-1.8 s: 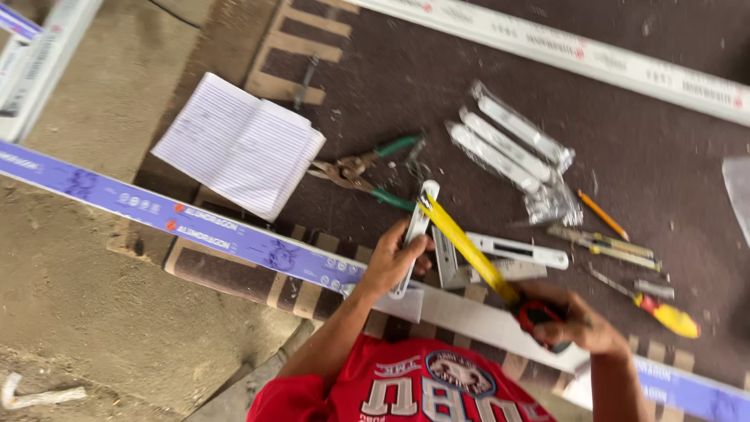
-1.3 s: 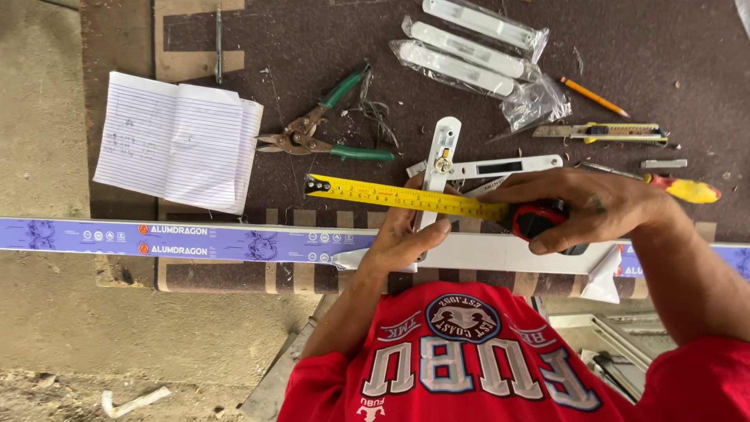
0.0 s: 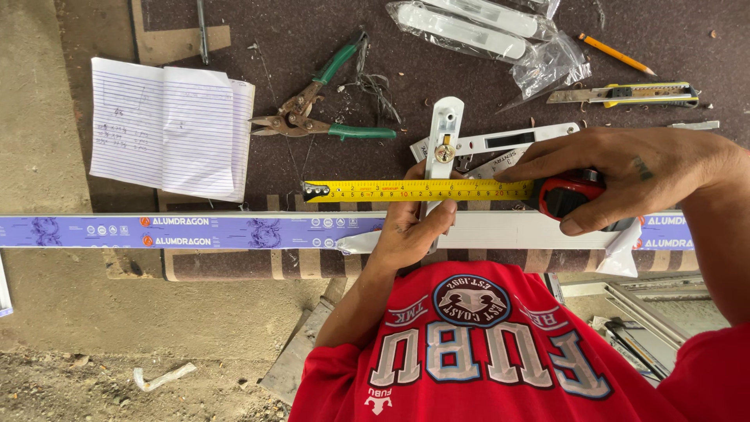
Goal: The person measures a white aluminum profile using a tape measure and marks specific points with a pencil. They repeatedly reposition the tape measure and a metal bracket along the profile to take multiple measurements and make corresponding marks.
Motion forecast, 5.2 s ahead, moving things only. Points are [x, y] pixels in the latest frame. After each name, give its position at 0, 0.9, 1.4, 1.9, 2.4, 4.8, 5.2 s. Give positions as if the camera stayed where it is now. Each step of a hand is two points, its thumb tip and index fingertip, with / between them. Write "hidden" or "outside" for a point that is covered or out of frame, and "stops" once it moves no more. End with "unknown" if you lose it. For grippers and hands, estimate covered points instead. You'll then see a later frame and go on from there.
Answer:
red tape measure with yellow blade: [566, 196] [561, 195] [560, 196] [559, 197] [557, 203] [495, 195] [556, 207]
orange pencil: [618, 54] [618, 54] [618, 54] [618, 54] [618, 54] hidden [635, 364]
white window latch with brass fitting: [438, 171] [434, 174] [433, 175] [433, 176] [430, 179] [469, 167] [469, 167]
left hand: [453, 204]/[454, 177] [451, 204]/[452, 180] [448, 205]/[447, 174] [448, 204]/[448, 175] [446, 213]/[446, 180] [496, 213]/[505, 191] [561, 228]/[557, 206]

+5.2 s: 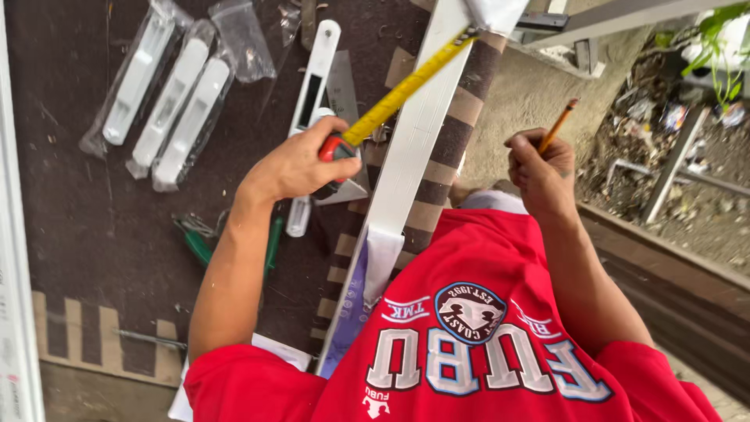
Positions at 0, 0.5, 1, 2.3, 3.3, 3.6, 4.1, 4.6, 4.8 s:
red tape measure with yellow blade: [339, 150] [404, 111] [410, 114] [372, 132] stops
orange pencil: [554, 129] [554, 145] [544, 150] [536, 159] stops
left hand: [358, 165]/[345, 129] [406, 141]/[421, 96] [417, 144]/[421, 102] [417, 110]/[417, 112] stops
right hand: [521, 140]/[515, 146] [521, 141]/[514, 140] [518, 143]/[509, 143] [513, 150]/[503, 145] [513, 148]/[502, 149] [511, 149]/[500, 149] stops

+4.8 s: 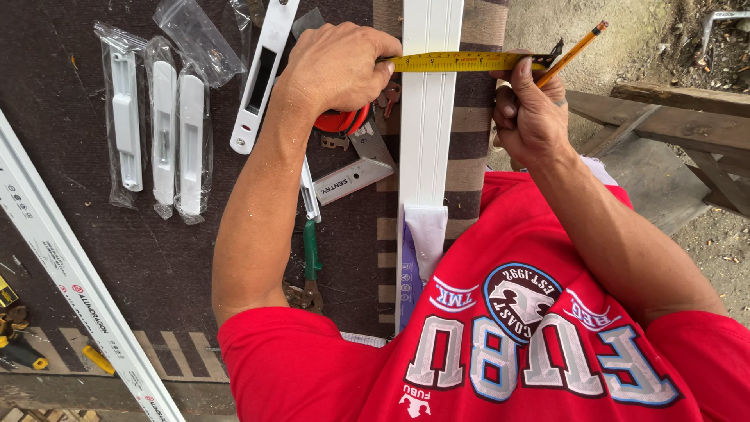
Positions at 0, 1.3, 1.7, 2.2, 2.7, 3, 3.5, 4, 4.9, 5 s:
orange pencil: [564, 60] [565, 60] [567, 58] [566, 60] [559, 68] [556, 70] [556, 96] [523, 103] [515, 103] [516, 104]
right hand: [529, 61]/[511, 71] [530, 61]/[514, 69] [531, 60]/[519, 66] [531, 60]/[518, 67] [535, 58]/[519, 72] [536, 58]/[517, 73] [574, 75]/[511, 96] [489, 87]/[487, 74] [480, 87]/[478, 73] [480, 88]/[478, 74]

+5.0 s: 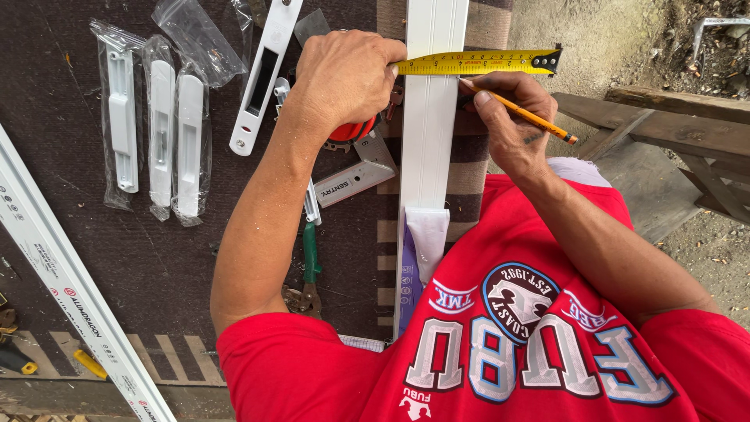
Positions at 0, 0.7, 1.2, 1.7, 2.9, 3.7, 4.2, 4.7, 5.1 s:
orange pencil: [518, 110] [517, 109] [523, 113] [509, 130] [466, 134] [465, 132] [465, 131] [492, 121] [462, 123]
left hand: [390, 70]/[396, 64] [390, 69]/[397, 62] [390, 71]/[396, 64] [387, 71]/[394, 64] [376, 62]/[382, 57] [373, 64]/[381, 59] [375, 62]/[381, 58] [381, 56]/[389, 49] [381, 58]/[389, 49]
right hand: [482, 94]/[480, 80] [482, 95]/[480, 81] [487, 99]/[483, 88] [486, 115]/[473, 98] [438, 133]/[443, 107] [436, 128]/[440, 103] [437, 127]/[441, 102] [462, 109]/[457, 86] [437, 113]/[434, 99]

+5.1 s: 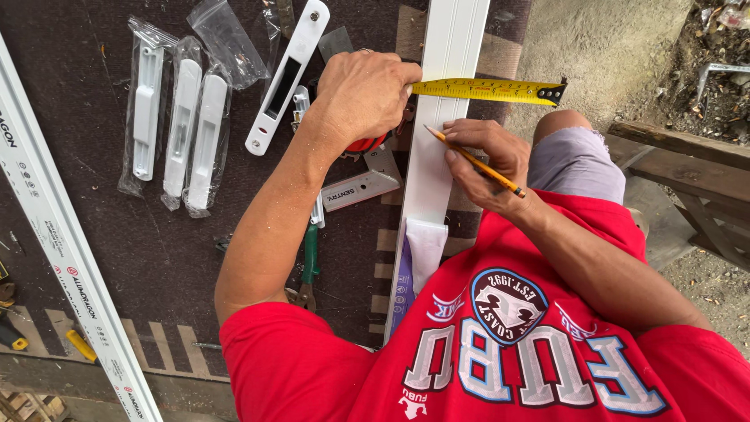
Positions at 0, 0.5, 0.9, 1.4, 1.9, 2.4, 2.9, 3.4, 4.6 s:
red tape measure with yellow blade: [369, 142] [361, 137] [287, 179] [262, 263] [272, 300] [232, 342] [234, 354] [245, 334] [246, 326]
orange pencil: [475, 161] [492, 180] [482, 176] [262, 81] [347, 125] [404, 155] [410, 175] [422, 170] [427, 166]
white latch plate with rectangular slot: [287, 77] [287, 77] [287, 77] [226, 119] [239, 163] [292, 179] [297, 188] [304, 179] [304, 172]
left hand: [402, 89]/[410, 81] [400, 79]/[406, 74] [289, 114]/[297, 116] [222, 225]/[237, 217] [227, 260]/[244, 243] [181, 298]/[193, 279] [186, 295]/[194, 293] [194, 281]/[201, 265] [195, 275]/[201, 261]
right hand: [451, 148]/[451, 136] [478, 169]/[471, 163] [451, 165]/[450, 157] [265, 69]/[237, 62] [316, 128]/[313, 129] [374, 161]/[361, 158] [376, 179]/[366, 174] [385, 170]/[370, 164] [387, 166]/[374, 159]

